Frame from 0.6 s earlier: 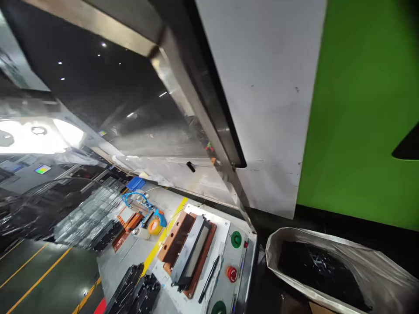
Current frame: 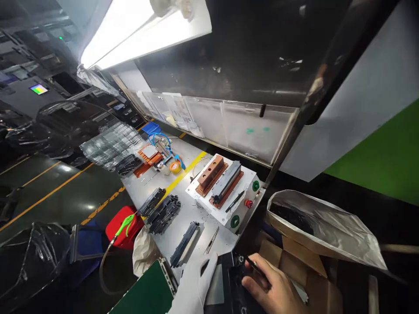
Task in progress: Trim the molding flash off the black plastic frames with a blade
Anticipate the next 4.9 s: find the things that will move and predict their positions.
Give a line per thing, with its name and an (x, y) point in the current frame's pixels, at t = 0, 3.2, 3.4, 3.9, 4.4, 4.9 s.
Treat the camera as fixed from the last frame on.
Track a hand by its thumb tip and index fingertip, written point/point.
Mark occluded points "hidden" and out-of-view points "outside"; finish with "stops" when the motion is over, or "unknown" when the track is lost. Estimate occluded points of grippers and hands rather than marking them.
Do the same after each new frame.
black plastic frame with window: (227, 284) (190, 267) (196, 270) (190, 272) (189, 276) (182, 274)
trimming blade knife: (258, 272) (216, 276) (223, 279) (221, 281) (219, 293) (222, 304)
left hand: (206, 286)/(213, 255) (183, 281)/(181, 243) (188, 289)/(186, 246) (188, 288)/(186, 248) (187, 291)/(185, 250) (176, 280)/(186, 247)
right hand: (241, 278)/(247, 278) (215, 282)/(212, 287) (221, 287)/(221, 298) (220, 289)/(218, 298) (206, 294)/(222, 304) (210, 279)/(211, 297)

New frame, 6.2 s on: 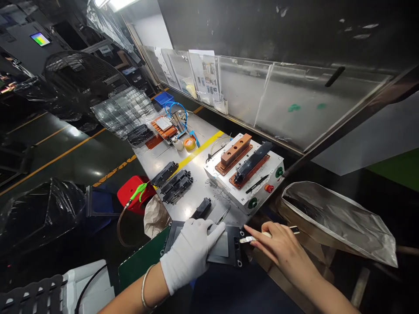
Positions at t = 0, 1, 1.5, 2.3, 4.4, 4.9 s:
black plastic frame with window: (209, 243) (210, 239) (207, 224) (209, 233) (202, 234) (204, 241)
trimming blade knife: (267, 235) (260, 274) (244, 276) (246, 256) (241, 238) (241, 243)
left hand: (207, 252)/(223, 224) (213, 251)/(221, 217) (194, 221)/(202, 206) (209, 244)/(219, 251) (205, 240)/(206, 241) (208, 242)/(216, 237)
right hand: (255, 241)/(245, 226) (244, 249)/(243, 266) (248, 256)/(238, 264) (230, 270)/(244, 262) (231, 255)/(232, 241) (227, 250)/(233, 244)

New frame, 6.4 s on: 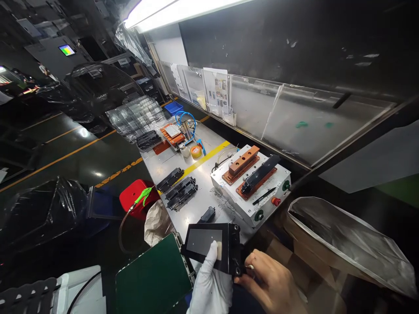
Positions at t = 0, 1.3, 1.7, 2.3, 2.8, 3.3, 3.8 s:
black plastic frame with window: (211, 246) hidden (188, 242) (193, 237) (202, 232) (204, 233) (193, 237)
trimming blade knife: (251, 267) (246, 251) (279, 255) (282, 247) stops
right hand: (237, 275)/(247, 277) (246, 253)/(235, 257) (241, 252)/(244, 242) (242, 251)/(248, 249) (242, 261)/(257, 261) (243, 268)/(258, 260) (240, 254)/(255, 255)

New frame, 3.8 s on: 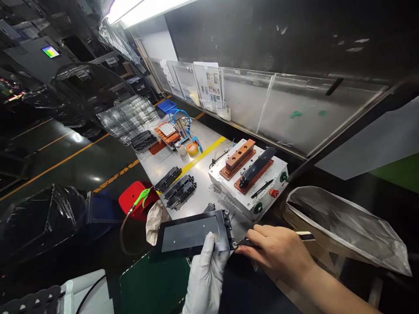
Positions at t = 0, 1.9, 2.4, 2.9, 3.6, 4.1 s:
black plastic frame with window: (192, 235) hidden hidden hidden (203, 230) hidden
trimming blade knife: (280, 238) (249, 287) (257, 275) (283, 238) (285, 238) (292, 241)
right hand: (239, 248)/(255, 248) (232, 250)/(234, 272) (241, 247)/(239, 264) (246, 263)/(246, 245) (247, 266)/(257, 254) (246, 254)/(256, 249)

